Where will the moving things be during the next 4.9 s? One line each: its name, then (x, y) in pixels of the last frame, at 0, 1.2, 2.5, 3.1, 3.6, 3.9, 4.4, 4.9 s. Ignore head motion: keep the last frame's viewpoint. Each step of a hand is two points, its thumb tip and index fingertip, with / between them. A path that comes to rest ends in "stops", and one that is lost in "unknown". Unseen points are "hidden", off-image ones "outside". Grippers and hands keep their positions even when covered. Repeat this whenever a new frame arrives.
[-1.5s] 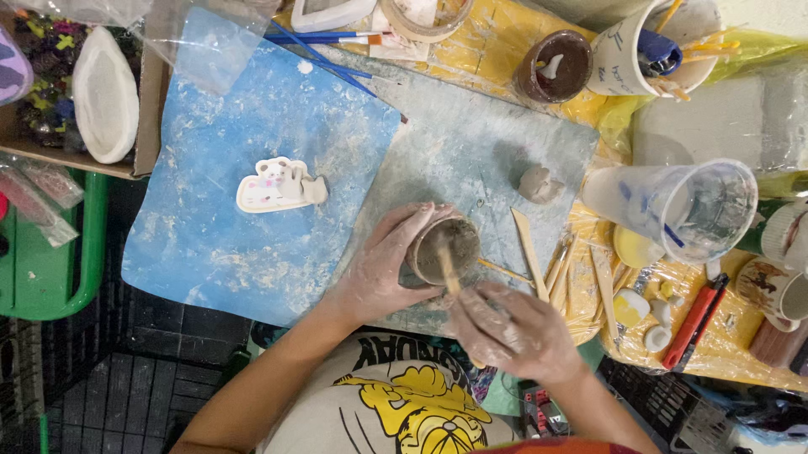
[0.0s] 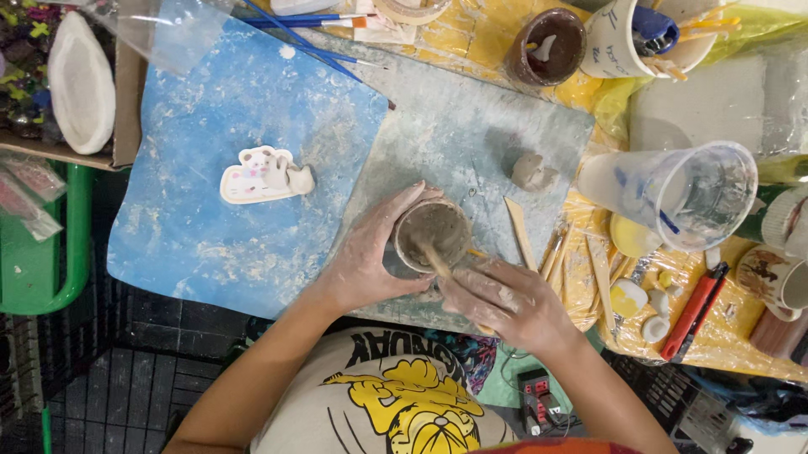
wooden sculpting tool: (448, 276) (441, 256) (468, 280) (449, 279) (493, 260) (483, 261) (501, 267) (500, 283)
lump of wet gray clay: hidden hidden hidden hidden (442, 256) (424, 259) (426, 253) (432, 253)
left hand: (434, 283)/(420, 185) (436, 291)/(429, 190) (434, 293)/(435, 195) (436, 294)/(435, 197) (439, 296)/(439, 203) (436, 287)/(435, 198) stops
right hand: (448, 305)/(447, 288) (444, 274)/(430, 264) (464, 306)/(455, 284) (455, 298)/(443, 292) (489, 257)/(490, 250) (498, 251)/(484, 265) (511, 271)/(512, 269) (499, 304)/(502, 285)

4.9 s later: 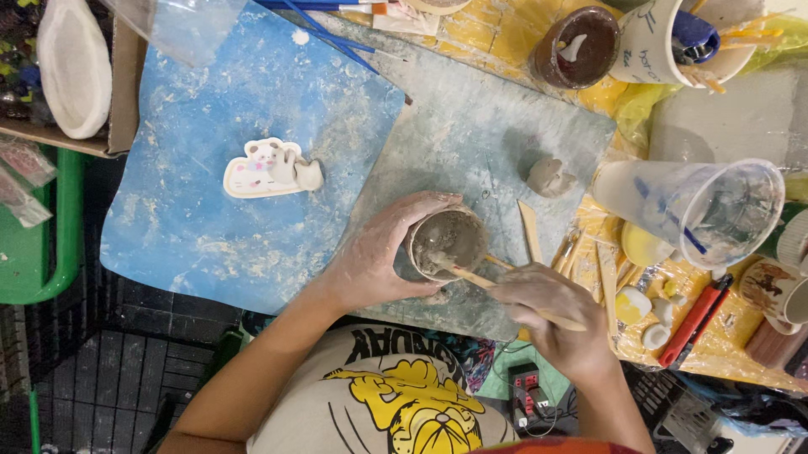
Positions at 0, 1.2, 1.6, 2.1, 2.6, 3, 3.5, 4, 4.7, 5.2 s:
wooden sculpting tool: (508, 293) (471, 281) (484, 296) (505, 277) (462, 271) (501, 263) (489, 287) (492, 269) (489, 281) (507, 306)
lump of wet gray clay: (439, 259) (427, 251) (442, 248) (462, 235) (450, 228) (449, 246) (433, 253) (446, 233) (444, 254) (468, 263)
right hand: (506, 315)/(509, 294) (468, 292)/(471, 284) (472, 287)/(480, 283) (504, 268)/(511, 270) (449, 303)/(449, 279) (494, 267)/(501, 254) (496, 269)/(483, 291) (484, 248)/(470, 253) (518, 319)/(490, 277) (529, 331)/(507, 309)

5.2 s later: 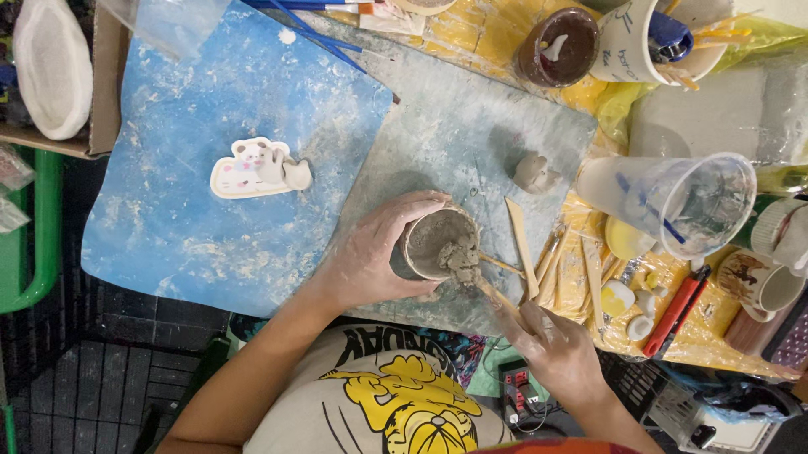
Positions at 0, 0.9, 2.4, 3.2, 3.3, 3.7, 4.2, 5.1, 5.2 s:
wooden sculpting tool: (500, 300) (496, 268) (501, 269) (473, 288) (465, 281) (467, 270) (459, 270) (462, 254) (471, 261)
lump of wet gray clay: (461, 260) (455, 251) (458, 255) (440, 263) (437, 260) (442, 250) (437, 255) (430, 237) (449, 240)
left hand: (441, 286)/(440, 204) (438, 292)/(438, 205) (446, 294)/(463, 229) (441, 298)/(459, 219) (444, 300)/(457, 217) (440, 299)/(451, 209) (435, 286)/(444, 205) stops
right hand: (522, 325)/(500, 303) (521, 287)/(515, 267) (522, 291)/(499, 265) (475, 299)/(473, 275) (472, 300)/(469, 274) (499, 313)/(478, 266) (493, 315)/(464, 276) (492, 284)/(455, 250) (508, 306)/(473, 268)

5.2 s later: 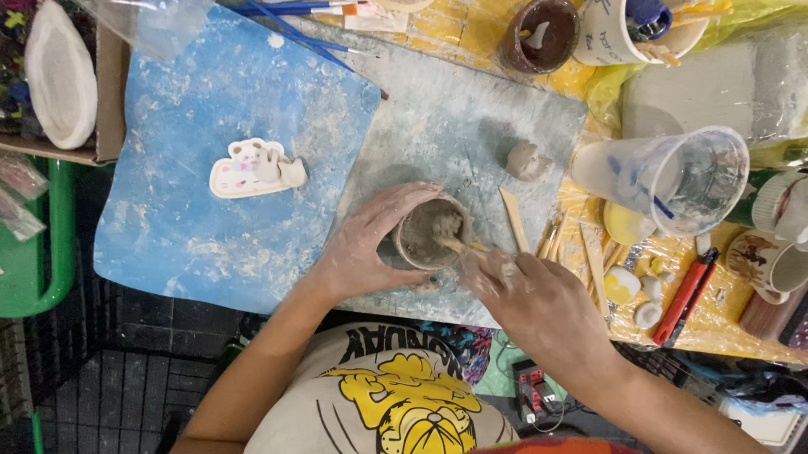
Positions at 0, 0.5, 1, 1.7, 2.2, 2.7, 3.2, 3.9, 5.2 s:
small cup of clay: (431, 232) (431, 232) (429, 231) (433, 229) (429, 231) (435, 235) (433, 231) (432, 231) (443, 243)
wooden sculpting tool: (467, 250) (457, 258) (453, 244) (483, 230) (449, 240) (480, 252) (452, 251) (454, 256) (479, 249)
lump of wet gray clay: (444, 230) (422, 237) (420, 223) (440, 222) (417, 223) (446, 234) (421, 236) (425, 246) (453, 242)
left hand: (432, 277)/(435, 191) (435, 272)/(434, 191) (433, 276)/(433, 191) (431, 272)/(433, 188) (425, 280)/(435, 190) (427, 277)/(437, 193) (428, 275)/(434, 189) (432, 275)/(437, 192) (432, 286)/(443, 207)
right hand: (506, 293)/(468, 256) (481, 286)/(450, 254) (480, 266)/(449, 241) (495, 247)/(475, 214) (464, 253)/(436, 234) (500, 289)/(469, 244) (457, 260)/(446, 249) (490, 285)/(454, 252) (507, 280)/(480, 242)

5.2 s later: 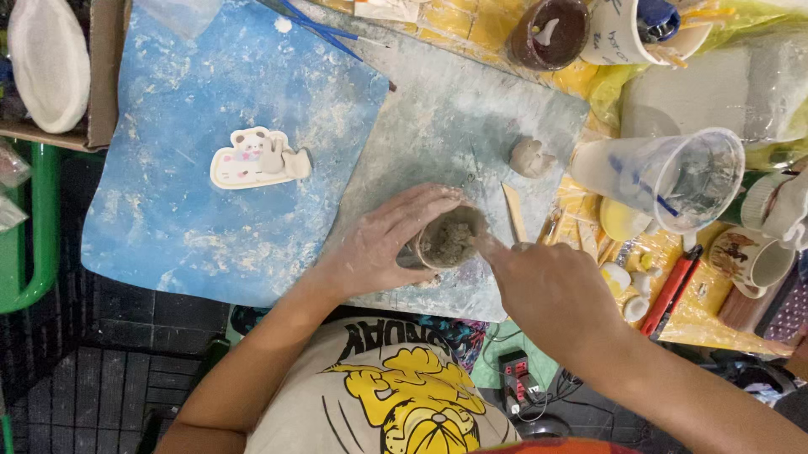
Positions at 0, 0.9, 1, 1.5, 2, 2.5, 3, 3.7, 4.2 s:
small cup of clay: (449, 237) (456, 237) (458, 236) (444, 225) (458, 211) stops
wooden sculpting tool: (485, 243) (467, 269) (467, 270) (477, 275) (458, 297) (439, 297) (441, 297) (453, 302) (461, 306)
lump of wet gray clay: (458, 236) (439, 247) (439, 249) (452, 252) (430, 277) hidden hidden (418, 277) (422, 279)
left hand: (438, 280)/(453, 201) (444, 274)/(462, 199) (445, 278)/(460, 197) (423, 261)/(434, 175) (428, 336)/(435, 284) (414, 303)/(440, 277) (411, 298)/(439, 276) (411, 264)/(413, 239) (411, 251)/(419, 235)
right hand: (513, 273)/(486, 236) (481, 270)/(469, 269) (483, 274)/(466, 267) (493, 296)/(485, 274) (463, 311)/(465, 298) (446, 315)/(445, 301) (447, 316)/(450, 299) (457, 321)/(457, 302) (459, 320)/(465, 297)

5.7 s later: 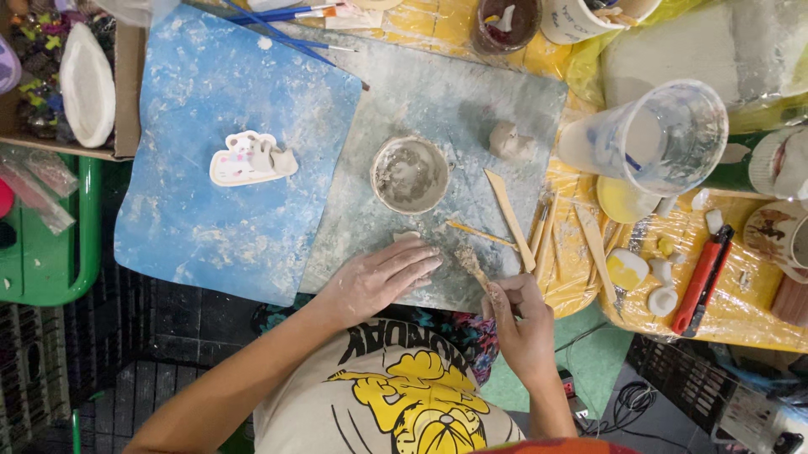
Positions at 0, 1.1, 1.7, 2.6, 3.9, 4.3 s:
wooden sculpting tool: (484, 280) (456, 265) (457, 257) (486, 247) (454, 261) (451, 260)
lump of wet gray clay: (417, 277) (359, 231) (356, 209) (432, 201) (418, 208) (416, 211)
left hand: (422, 287)/(435, 260) (320, 179)/(342, 231) (328, 151)/(345, 238) (423, 157)/(443, 169) (424, 155)/(407, 227) (420, 147)/(396, 215)
right hand: (492, 289)/(496, 293) (467, 275)/(470, 274) (469, 269)/(472, 270) (496, 275)/(503, 263) (454, 273)/(452, 257) (450, 275)/(452, 261)

